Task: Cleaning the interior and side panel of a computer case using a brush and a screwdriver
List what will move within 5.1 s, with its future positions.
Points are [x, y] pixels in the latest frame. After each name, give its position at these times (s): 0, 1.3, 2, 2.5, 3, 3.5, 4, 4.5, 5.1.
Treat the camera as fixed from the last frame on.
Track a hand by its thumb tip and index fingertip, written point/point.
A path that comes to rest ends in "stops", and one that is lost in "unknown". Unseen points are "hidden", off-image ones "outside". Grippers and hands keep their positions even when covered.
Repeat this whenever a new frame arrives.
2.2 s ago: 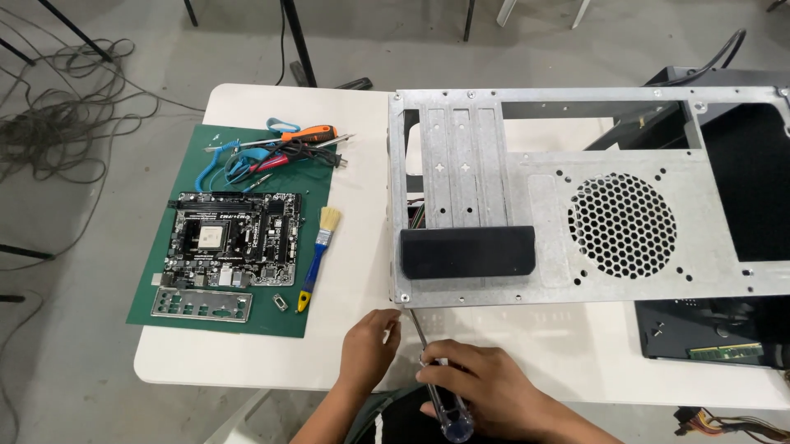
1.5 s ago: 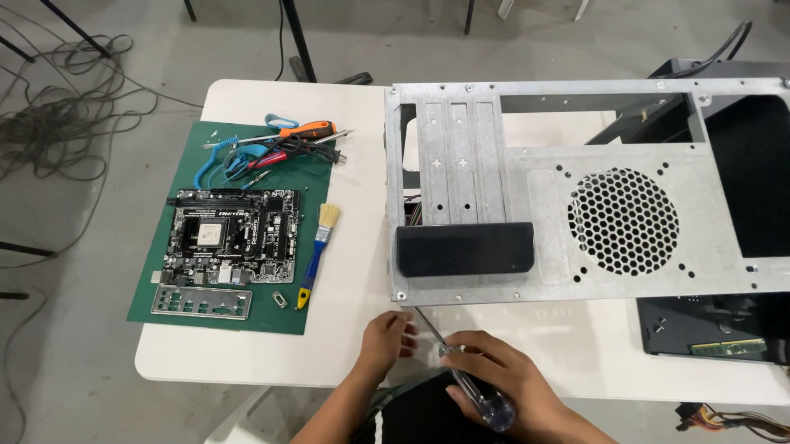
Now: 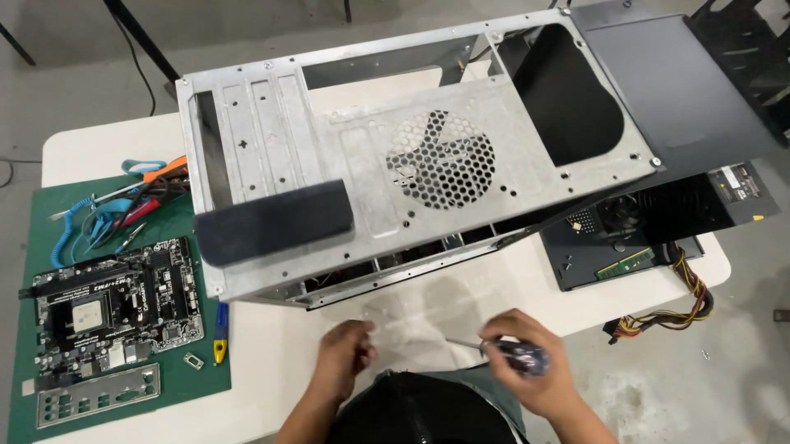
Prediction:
clear-handled screwdriver: [501, 353] [672, 219] [568, 278] [558, 264] [547, 258] [559, 289] [640, 255] [567, 236] [555, 228]
left hand: [364, 331]/[370, 325] [354, 357]/[365, 355] [336, 360]/[344, 363] [329, 350]/[337, 355] [328, 346]/[338, 353] stops
right hand: [482, 347]/[476, 339] [681, 155]/[702, 166] [548, 217]/[544, 208] [557, 215]/[551, 222] [546, 209]/[544, 220] [551, 220]/[553, 232] [660, 171]/[656, 174] [643, 187]/[626, 217] [605, 183]/[587, 217]

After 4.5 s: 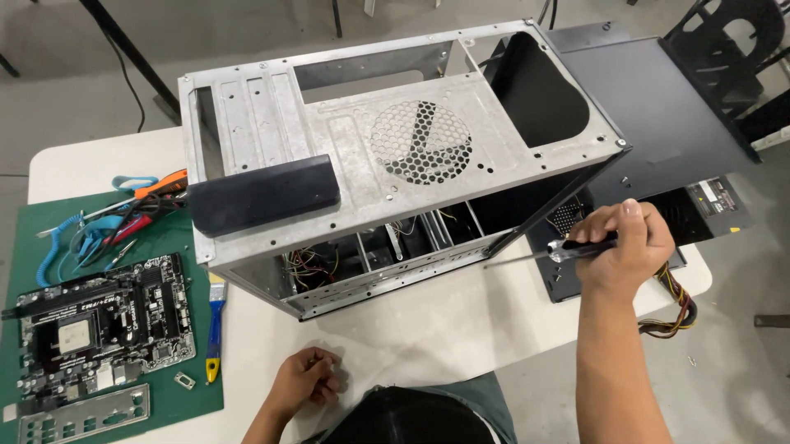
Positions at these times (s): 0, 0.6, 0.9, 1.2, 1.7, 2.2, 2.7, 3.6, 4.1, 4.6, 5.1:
clear-handled screwdriver: [557, 250] [544, 243] [541, 242] [541, 241] [538, 241] [557, 256] [557, 260] [550, 274] [548, 277] [527, 260] [532, 277]
open metal computer case: [395, 164] [395, 164] [395, 164] [395, 164] [409, 173] [410, 203] [410, 203] [415, 205] [404, 208] [396, 202] [408, 203]
left hand: [326, 359]/[335, 366] [326, 360]/[336, 365] [327, 360]/[335, 365] [326, 359]/[333, 365] [322, 349]/[331, 355] [324, 354]/[334, 360] [324, 360]/[334, 361] [334, 359]/[342, 359] [386, 305]/[373, 274] [387, 316]/[380, 291] [389, 354]/[381, 335]
right hand: [627, 203]/[611, 232] [591, 200]/[575, 232] [583, 200]/[572, 231] [562, 222]/[590, 216] [550, 222]/[580, 222] [549, 250]/[585, 248] [548, 256]/[576, 251] [546, 277]/[576, 270] [544, 270]/[584, 278] [535, 280]/[538, 264] [531, 289]/[536, 276]

